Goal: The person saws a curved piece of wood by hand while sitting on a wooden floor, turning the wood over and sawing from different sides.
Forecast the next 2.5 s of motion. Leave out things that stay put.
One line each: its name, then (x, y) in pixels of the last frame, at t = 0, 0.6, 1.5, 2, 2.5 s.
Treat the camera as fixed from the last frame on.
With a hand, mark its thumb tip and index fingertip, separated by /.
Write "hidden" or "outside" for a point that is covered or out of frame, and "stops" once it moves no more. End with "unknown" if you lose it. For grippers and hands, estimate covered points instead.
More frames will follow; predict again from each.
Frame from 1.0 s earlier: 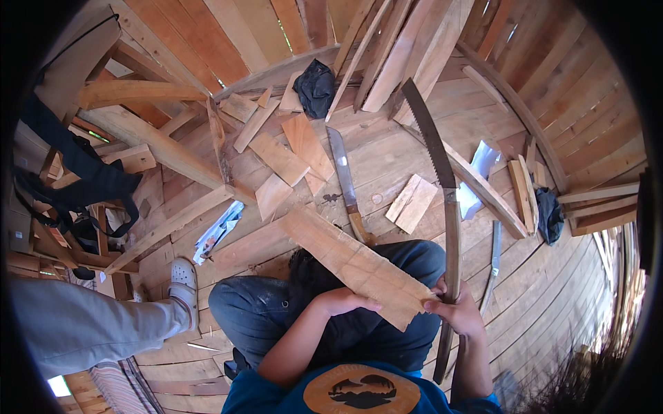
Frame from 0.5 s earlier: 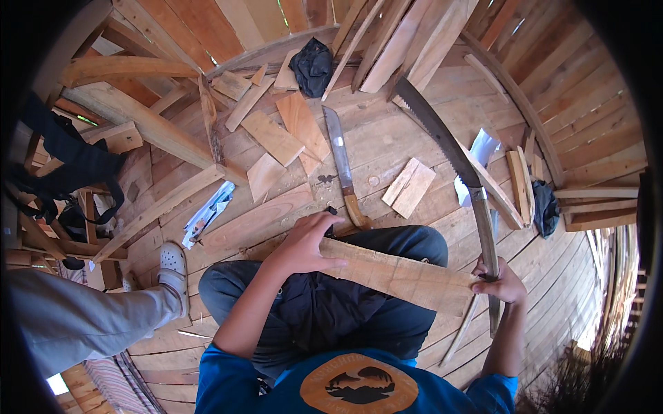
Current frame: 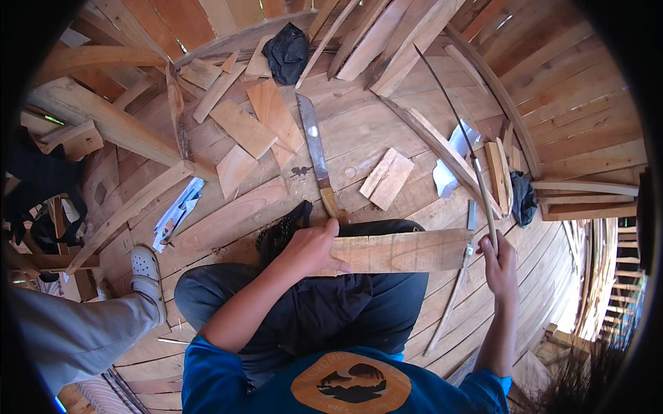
flat wooden board with pencil marks: (392, 253) (393, 236) (397, 238) stops
long-handled hand saw: (478, 168) (403, 256) (411, 270) stops
left hand: (349, 270)/(331, 235) (360, 274)/(337, 239) (368, 273)/(339, 246) stops
right hand: (483, 237)/(483, 246) (414, 325)/(417, 311) (416, 336)/(421, 322) (419, 335)/(423, 322) (423, 341)/(427, 336)

